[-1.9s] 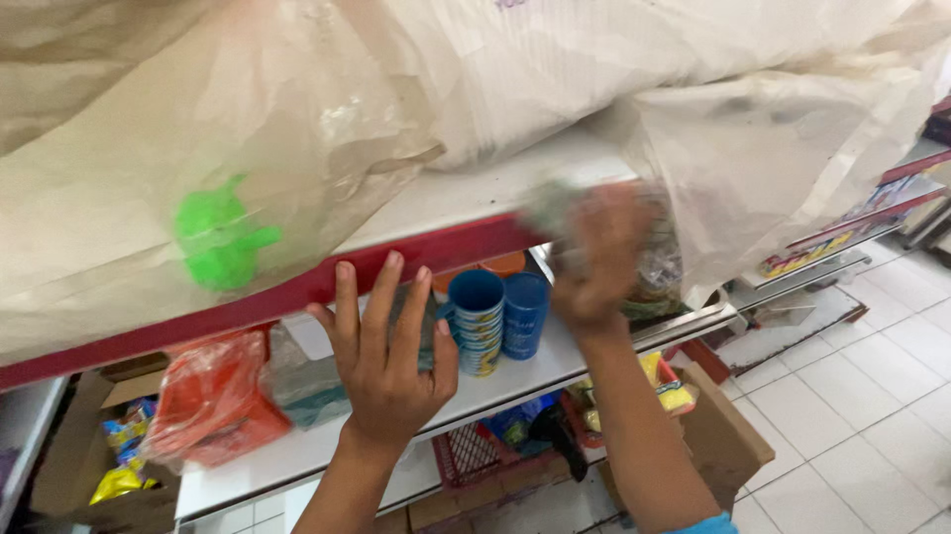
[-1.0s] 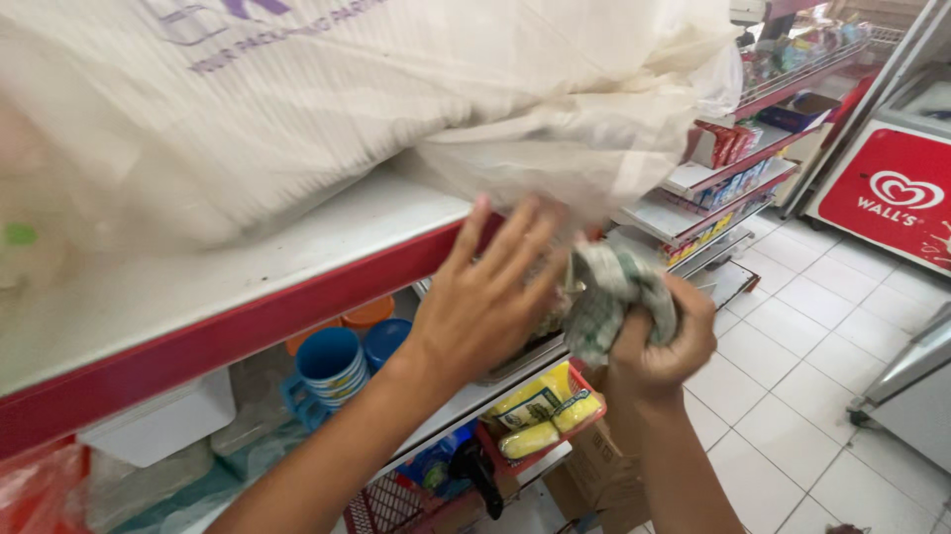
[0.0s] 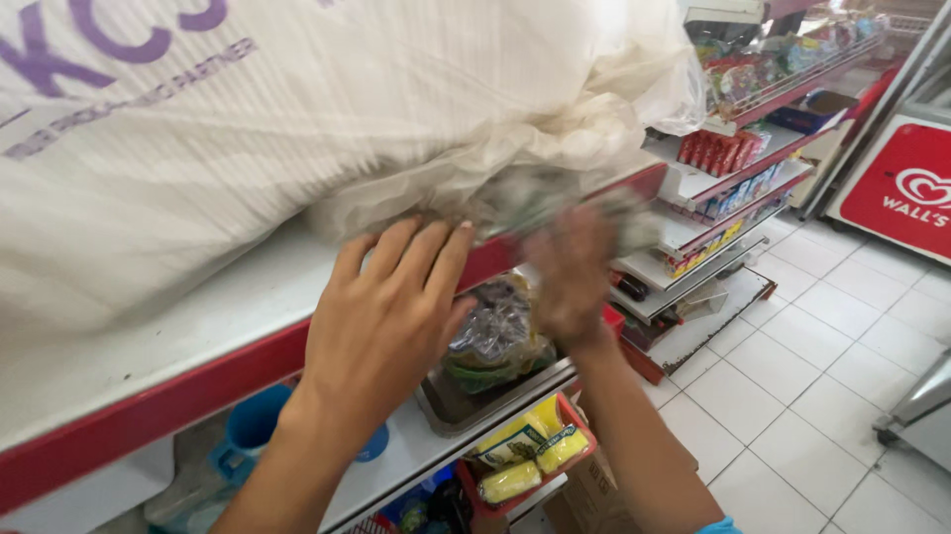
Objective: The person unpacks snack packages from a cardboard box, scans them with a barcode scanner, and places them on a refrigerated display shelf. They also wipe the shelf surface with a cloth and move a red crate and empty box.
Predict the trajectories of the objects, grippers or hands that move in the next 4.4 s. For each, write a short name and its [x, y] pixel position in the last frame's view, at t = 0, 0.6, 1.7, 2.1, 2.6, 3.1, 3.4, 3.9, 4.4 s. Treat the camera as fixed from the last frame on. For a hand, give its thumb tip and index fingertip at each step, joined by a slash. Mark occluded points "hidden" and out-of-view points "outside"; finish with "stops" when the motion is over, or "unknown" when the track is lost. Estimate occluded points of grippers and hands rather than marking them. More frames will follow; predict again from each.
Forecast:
green checkered cloth: [565, 211] [574, 215] [579, 380] [600, 361] [584, 381] [528, 414] [427, 451] [378, 479] [352, 488]
left hand: [467, 312]/[462, 230] [522, 297]/[512, 213] [503, 460]/[497, 414] [498, 490]/[490, 443] [491, 492]/[476, 442] [449, 520]/[429, 473] outside/[362, 502] outside/[320, 529] outside/[311, 533]
right hand: [543, 255]/[532, 222] [549, 259]/[550, 217] [554, 434]/[565, 387] [582, 402]/[584, 372] [549, 423]/[547, 391] [494, 464]/[487, 431] [432, 504]/[402, 481] outside/[350, 519] [346, 523]/[330, 512]

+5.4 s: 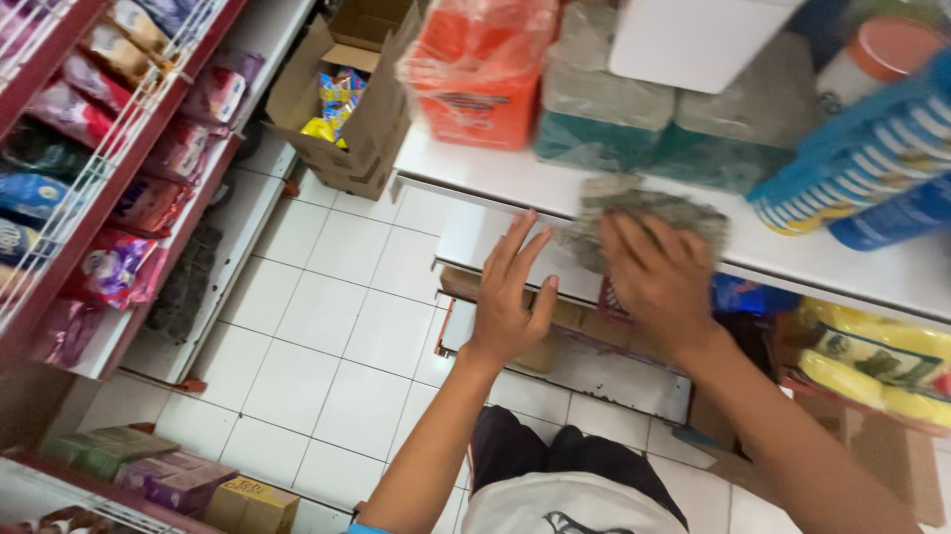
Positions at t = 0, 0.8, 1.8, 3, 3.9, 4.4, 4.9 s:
green checkered cloth: [646, 220] [540, 194] [742, 249] [860, 455] [771, 461] [826, 517] outside
black barcode scanner: [753, 359] [753, 359] [753, 359] [753, 359] [749, 330] [785, 437] outside
left hand: [550, 279]/[545, 232] [411, 224]/[387, 184] [619, 312]/[630, 264] [806, 453]/[796, 388] [744, 360]/[726, 328] [731, 437]/[739, 420] outside
right hand: [616, 257]/[604, 221] [510, 226]/[493, 192] [712, 276]/[706, 251] [897, 418]/[900, 400] [774, 424]/[771, 440] [841, 489]/[838, 502] outside

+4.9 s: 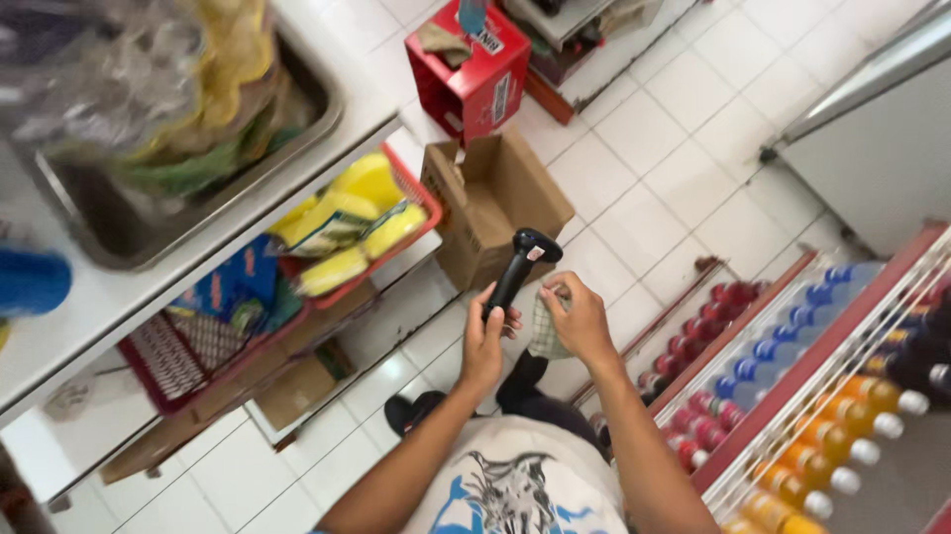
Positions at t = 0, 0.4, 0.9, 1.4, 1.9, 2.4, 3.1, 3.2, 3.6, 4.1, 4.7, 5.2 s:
green checkered cloth: [548, 326] [617, 236] [604, 104] [530, 33] [490, 32] [497, 35] stops
black barcode scanner: [517, 270] [571, 211] [557, 94] [486, 57] [463, 40] [470, 43] stops
empty cardboard box: [495, 212] [495, 212] [495, 212] [495, 212] [495, 212] [495, 212] [495, 200] [497, 202] [507, 204] [546, 228] [530, 241] [561, 256]
left hand: [498, 312]/[498, 289] [560, 251]/[557, 234] [567, 129]/[557, 127] [505, 78]/[501, 81] [482, 62]/[467, 63] [493, 67]/[472, 66] [560, 191]/[535, 194] [559, 202]/[539, 201] [578, 200]/[559, 196] [614, 224]/[606, 226] [585, 172]/[590, 175] [601, 197]/[611, 216]
right hand: [544, 294]/[551, 289] [621, 195]/[628, 188] [607, 106]/[603, 86] [537, 34]/[533, 23] [501, 41]/[491, 31] [506, 56]/[493, 37] [546, 144]/[520, 152] [542, 148]/[517, 157] [531, 142]/[523, 150] [579, 169]/[571, 176] [517, 178]/[508, 175] [548, 177]/[539, 183]

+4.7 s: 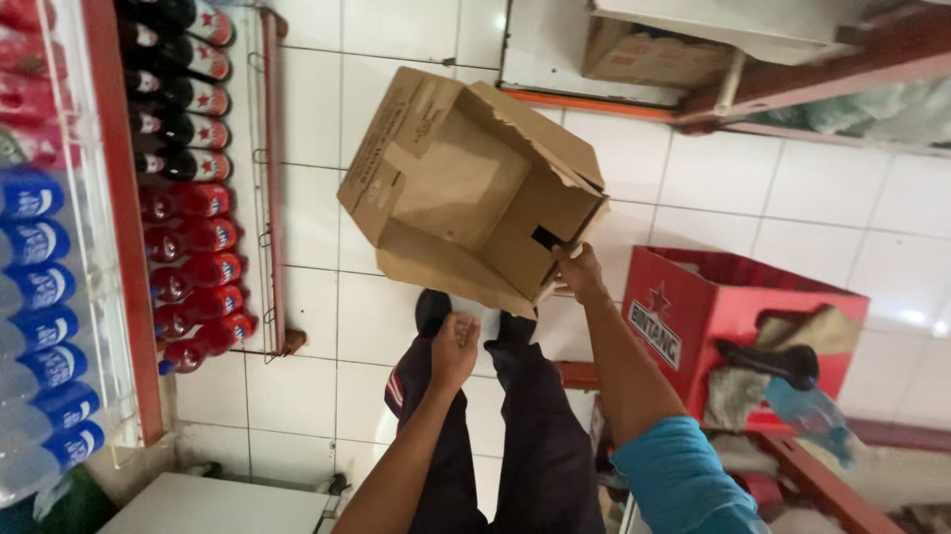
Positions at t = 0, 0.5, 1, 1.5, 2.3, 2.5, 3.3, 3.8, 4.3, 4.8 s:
empty cardboard box: [473, 193] [414, 197] [314, 330] [293, 477] outside outside [136, 529] [137, 519] [137, 519] hidden
left hand: [479, 320]/[470, 321] [434, 309]/[407, 300] [361, 438]/[345, 418] outside outside outside outside outside outside/[311, 512] [610, 431]/[660, 412]
right hand: [555, 251]/[569, 250] [517, 276]/[522, 263] [444, 472]/[435, 416] outside outside [269, 509]/[259, 513] outside outside outside [679, 461]/[738, 427]

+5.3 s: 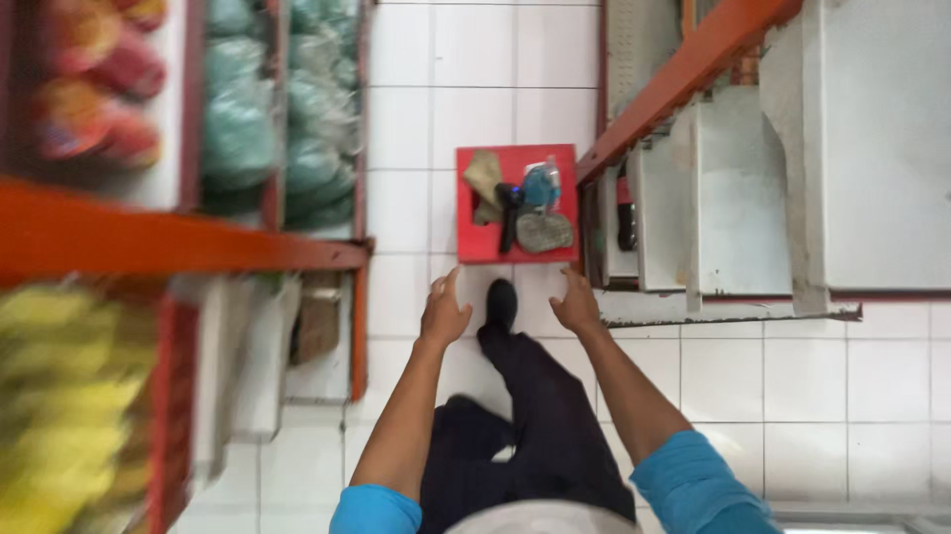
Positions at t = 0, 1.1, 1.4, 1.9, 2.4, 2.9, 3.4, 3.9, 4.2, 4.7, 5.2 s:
black barcode scanner: [508, 214] [508, 214] [508, 214] [508, 214] [508, 214] [508, 214] [508, 214] [508, 214] [508, 214] outside outside
red Bintang crate: [517, 203] [507, 144] [508, 117] [515, 46] outside outside outside outside outside outside outside
blue spray bottle: [541, 185] [541, 185] [541, 185] [541, 185] [541, 185] [541, 185] [541, 185] [541, 185] [541, 185] outside outside
left hand: [469, 310]/[454, 268] [469, 198]/[457, 167] [467, 163]/[458, 132] [469, 70]/[465, 49] outside outside outside outside outside outside outside
right hand: [549, 301]/[562, 270] [549, 197]/[559, 174] [548, 167]/[561, 141] [554, 82]/[567, 61] outside outside outside outside outside outside outside

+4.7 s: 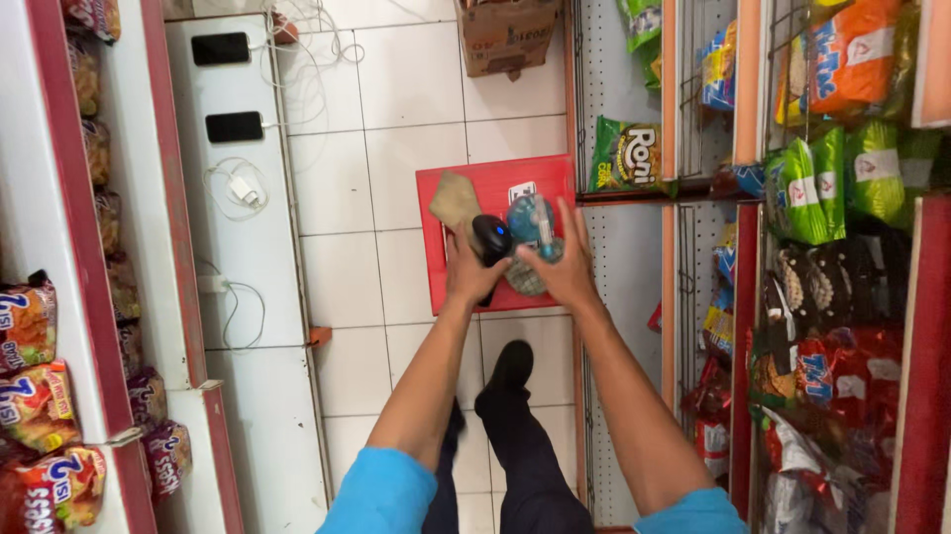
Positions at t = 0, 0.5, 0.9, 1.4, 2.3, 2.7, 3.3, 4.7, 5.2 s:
black barcode scanner: [490, 245] [477, 210] [469, 182] [509, 218] [489, 142] outside outside outside outside
blue spray bottle: [533, 227] [531, 196] [557, 194] [552, 222] [535, 151] outside outside outside outside
beige cloth: [455, 203] [455, 203] [452, 201] [485, 220] [475, 179] outside outside outside outside
left hand: [510, 263]/[461, 221] [483, 233]/[473, 188] [462, 210]/[471, 172] [502, 249]/[513, 222] [477, 175]/[489, 150] outside outside outside outside
right hand: [525, 253]/[565, 205] [521, 201]/[544, 182] [566, 206]/[579, 205] [560, 228]/[580, 231] [553, 161]/[538, 165] outside outside outside outside

